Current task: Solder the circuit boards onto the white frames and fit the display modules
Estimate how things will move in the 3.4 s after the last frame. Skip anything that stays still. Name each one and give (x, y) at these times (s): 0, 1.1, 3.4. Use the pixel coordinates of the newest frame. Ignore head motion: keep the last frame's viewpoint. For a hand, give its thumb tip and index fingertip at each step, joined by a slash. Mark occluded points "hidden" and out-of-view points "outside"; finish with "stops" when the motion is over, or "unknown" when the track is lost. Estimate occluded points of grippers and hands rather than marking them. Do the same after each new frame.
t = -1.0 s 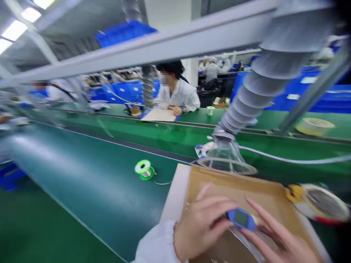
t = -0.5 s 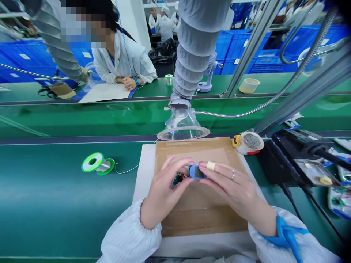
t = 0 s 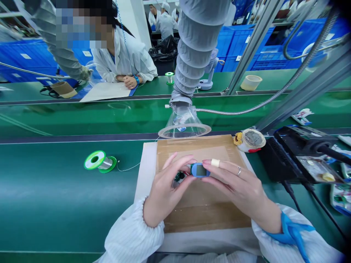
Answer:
white frame with blue display end: (196, 172) (201, 175) (317, 212)
right hand: (208, 178)/(206, 162) (208, 180)/(207, 176) (301, 224)/(305, 190)

